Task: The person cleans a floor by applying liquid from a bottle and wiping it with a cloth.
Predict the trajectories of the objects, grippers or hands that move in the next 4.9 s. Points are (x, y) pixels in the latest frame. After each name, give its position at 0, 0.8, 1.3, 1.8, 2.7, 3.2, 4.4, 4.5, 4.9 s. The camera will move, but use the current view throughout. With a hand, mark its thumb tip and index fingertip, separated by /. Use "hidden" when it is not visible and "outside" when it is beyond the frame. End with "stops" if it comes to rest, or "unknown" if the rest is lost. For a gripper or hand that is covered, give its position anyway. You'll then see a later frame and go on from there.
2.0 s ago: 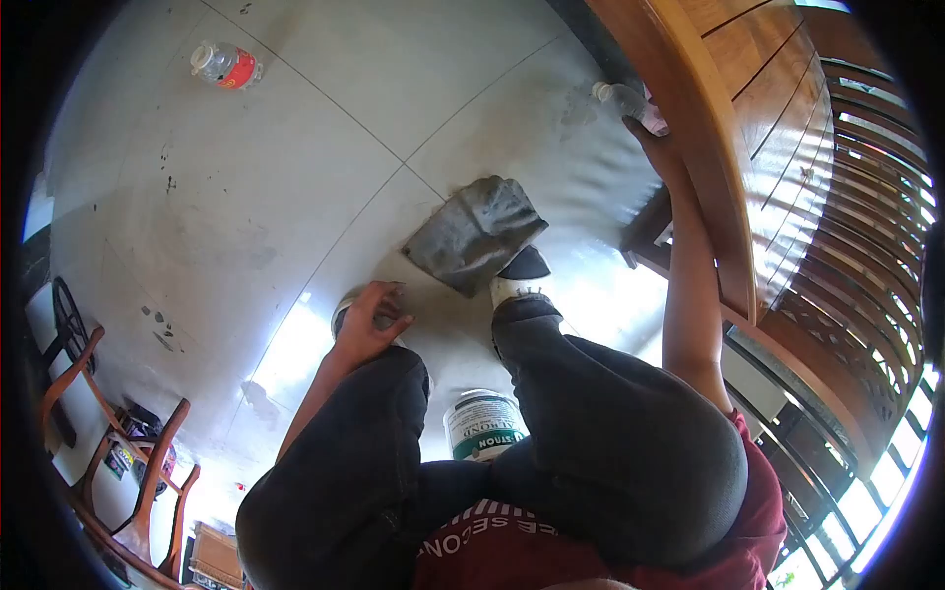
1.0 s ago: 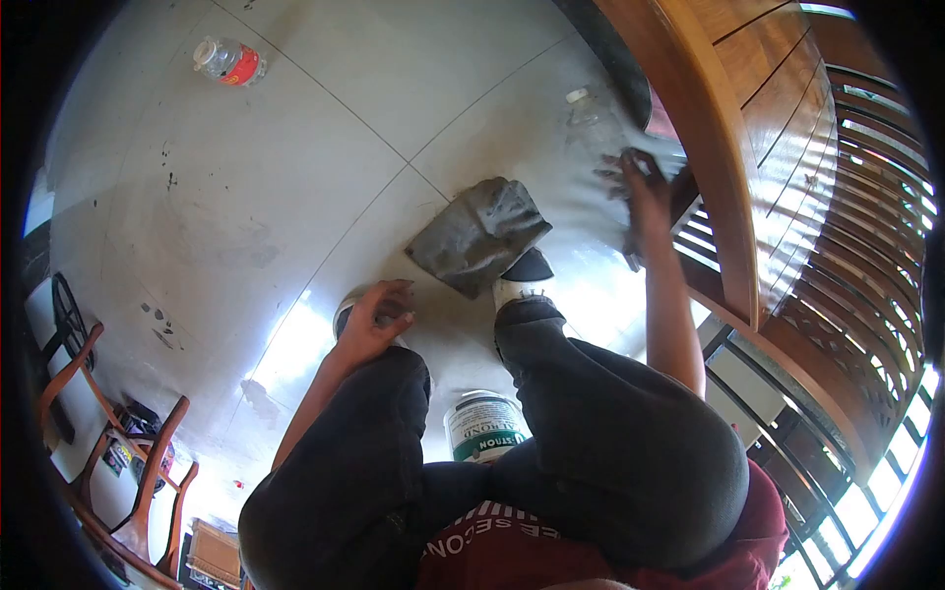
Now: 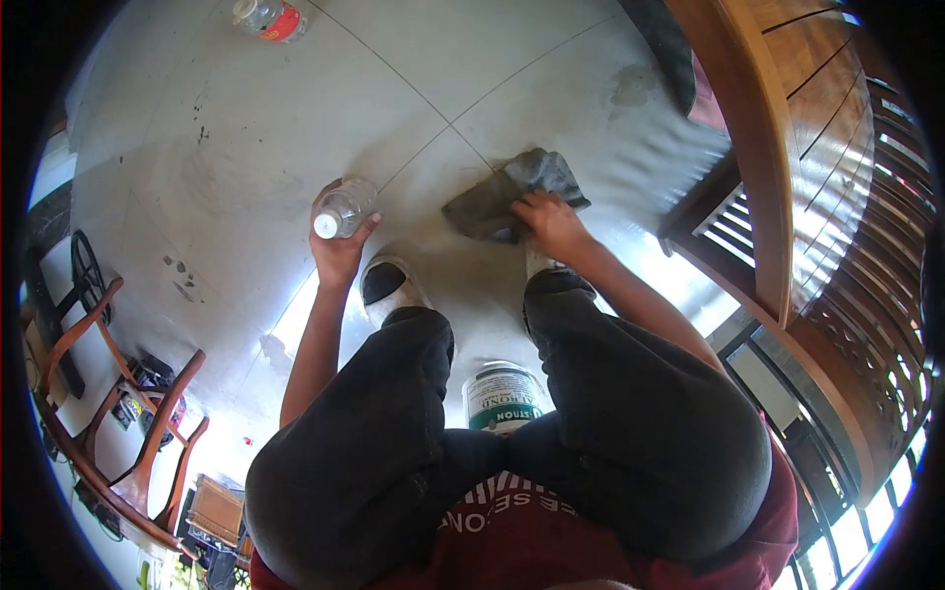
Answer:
gray cleaning cloth: (511, 198) (476, 234) (463, 226) (474, 190) (464, 191) (476, 195) (463, 107) (461, 137) (463, 134)
left hand: (379, 216)/(339, 185) (435, 211)/(458, 214) (436, 209)/(441, 190) (448, 225)/(431, 199) (438, 229)/(408, 193) (441, 236)/(437, 215) (313, 177)/(304, 163) (338, 186)/(332, 173) (368, 126)/(346, 102)
right hand: (522, 230)/(511, 205) (523, 189)/(506, 203) (511, 209)/(495, 199) (521, 205)/(524, 169) (530, 194)/(528, 193) (566, 167)/(570, 169) (641, 160)/(647, 149) (607, 188)/(610, 177) (579, 119)/(587, 110)

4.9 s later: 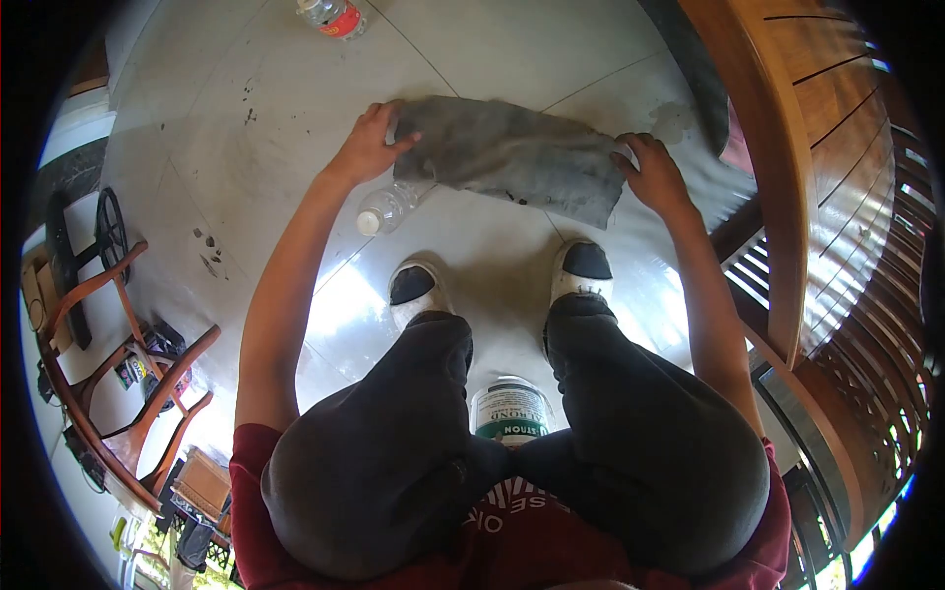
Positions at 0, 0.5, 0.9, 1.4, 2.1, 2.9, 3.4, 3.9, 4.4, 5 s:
gray cleaning cloth: (509, 153) (510, 153) (516, 154) (454, 145) (466, 140) (563, 235) (549, 259) (591, 216) (661, 97) (644, 132)
left hand: (417, 133)/(397, 106) (401, 138)/(393, 141) (401, 149)/(392, 127) (399, 144)/(394, 125) (418, 150)/(408, 152) (529, 202)/(528, 197) (549, 230)/(545, 232) (515, 208)/(502, 190) (510, 259)/(512, 246) (504, 271)/(501, 257)
right hand: (617, 151)/(625, 143) (609, 195)/(616, 197) (637, 193)/(643, 191) (471, 169)/(482, 153) (497, 192)/(483, 178) (594, 219)/(559, 208) (614, 224)/(542, 223) (640, 205)/(604, 200) (644, 123)/(659, 95) (658, 175)/(658, 130)

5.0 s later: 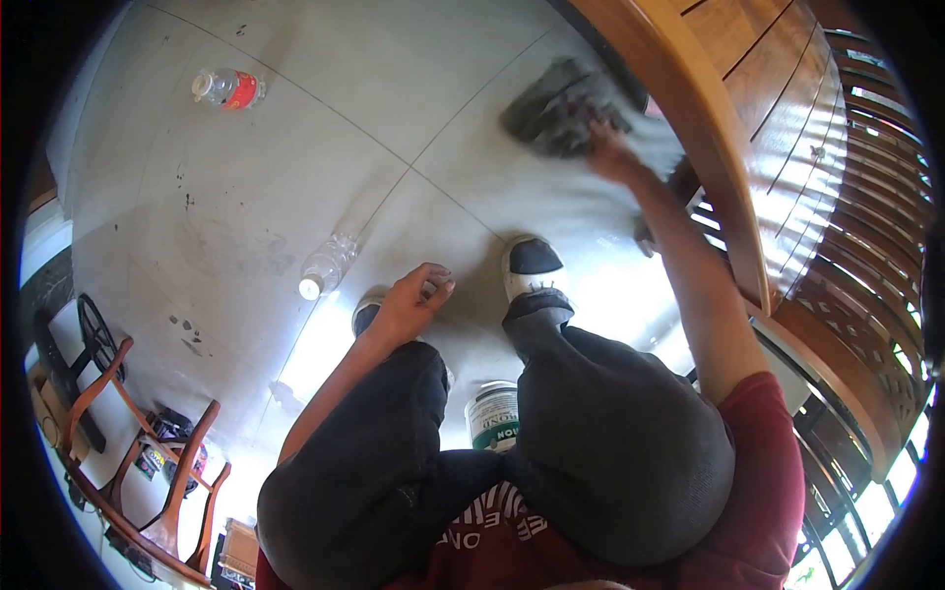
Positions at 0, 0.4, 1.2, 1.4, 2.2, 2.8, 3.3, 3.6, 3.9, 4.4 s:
clear plastic bottle with white cap: (328, 265) (328, 265) (328, 265) (328, 265) (328, 265) (279, 324) (240, 409) (243, 396) (268, 376) (263, 360)
gray cleaning cloth: (563, 109) (541, 156) (545, 117) (552, 127) (549, 84) (501, 196) (364, 227) (391, 203) (403, 193) (315, 186)
left hand: (449, 289)/(444, 275) (446, 289)/(443, 275) (438, 294)/(436, 279) (429, 307)/(426, 303) (369, 292)/(294, 228) (305, 318)/(267, 312) (257, 403)/(226, 403) (263, 395)/(233, 394) (288, 380)/(249, 363) (282, 369)/(251, 352)
right hand: (588, 148)/(576, 103) (567, 204)/(535, 170) (551, 159)/(539, 119) (586, 158)/(549, 129) (573, 118)/(556, 83) (533, 198)/(511, 182) (373, 177)/(355, 189) (392, 190)/(395, 173) (394, 179)/(415, 174) (319, 174)/(329, 156)

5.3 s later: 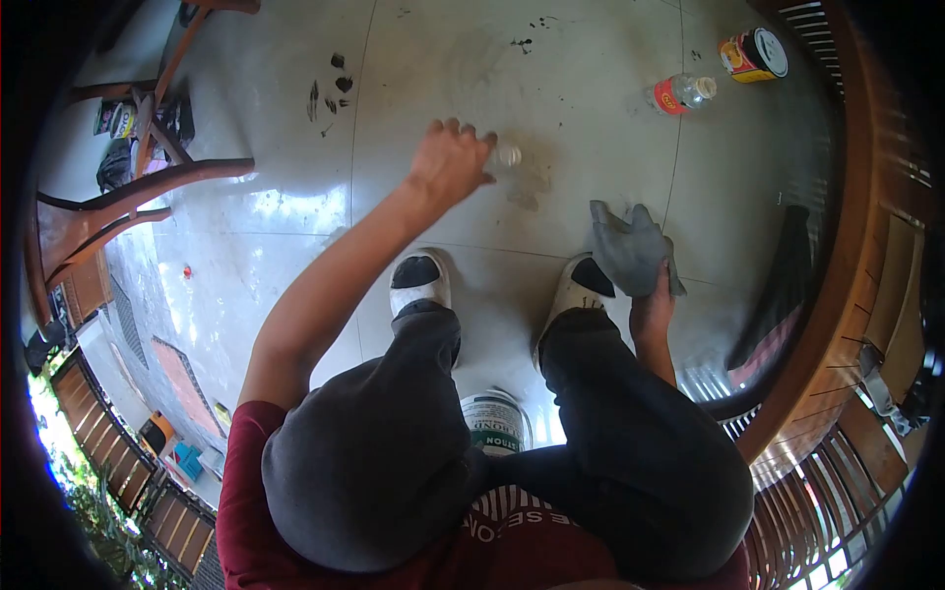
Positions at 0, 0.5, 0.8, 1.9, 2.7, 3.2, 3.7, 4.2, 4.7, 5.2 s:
clear plastic bottle with white cap: (489, 153) (499, 80) (511, 80) (497, 133) (379, 155) (362, 184) (363, 206) stops
gray cleaning cloth: (633, 249) (633, 255) (632, 257) (631, 258) (665, 284) (656, 241) (639, 217) stops
left hand: (485, 177)/(488, 138) (484, 99)/(484, 76) (486, 96)/(503, 62) (485, 147)/(490, 113) (406, 175)/(382, 138) (392, 192)/(364, 168) (389, 216)/(372, 185) (392, 221)/(373, 187) stops
right hand: (666, 260)/(655, 249) (661, 263)/(651, 257) (655, 266)/(649, 259) (654, 265)/(646, 259) (728, 286)/(703, 260) (676, 247)/(676, 230) (556, 228)/(565, 195) (499, 194)/(498, 154) (507, 239)/(505, 199) (541, 219)/(550, 183)

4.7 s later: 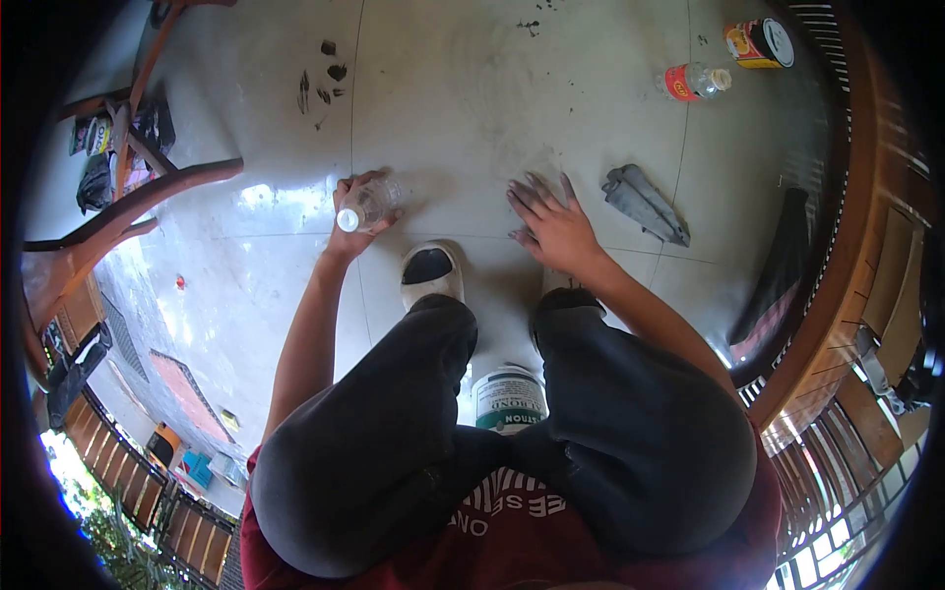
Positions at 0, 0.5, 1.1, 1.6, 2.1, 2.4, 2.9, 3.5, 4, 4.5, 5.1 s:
right hand: (521, 228)/(516, 187) (554, 207)/(562, 170) (524, 189)/(525, 149) (511, 194)/(490, 159) (500, 173)/(483, 132) (494, 81)/(496, 39) (484, 69)/(490, 29) (474, 54)/(477, 17) (485, 108)/(475, 66) (471, 128)/(461, 90) (489, 159)/(475, 121)

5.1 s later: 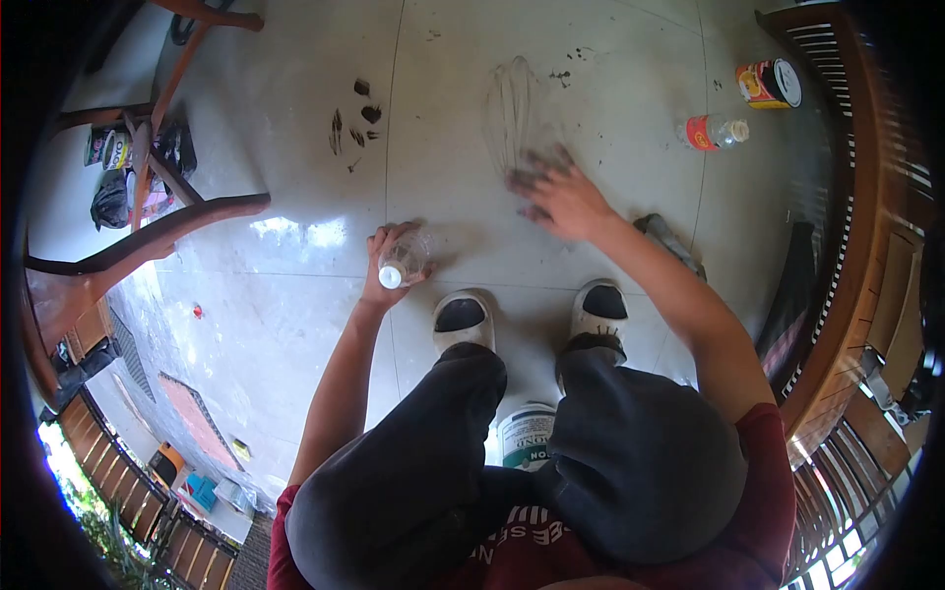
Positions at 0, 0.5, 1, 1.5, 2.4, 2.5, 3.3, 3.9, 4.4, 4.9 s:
gray cleaning cloth: (669, 243) (669, 243) (669, 243) (669, 243) (675, 261) (684, 273) (695, 285) (687, 294) (623, 224) (579, 224)
right hand: (523, 211)/(510, 173) (542, 225)/(539, 188) (526, 279)/(523, 240) (578, 262)/(576, 227) (699, 259)/(703, 265) (709, 263)/(713, 267) (720, 270)/(709, 270) (695, 284)/(703, 278) (605, 227)/(605, 218) (582, 264)/(556, 241)

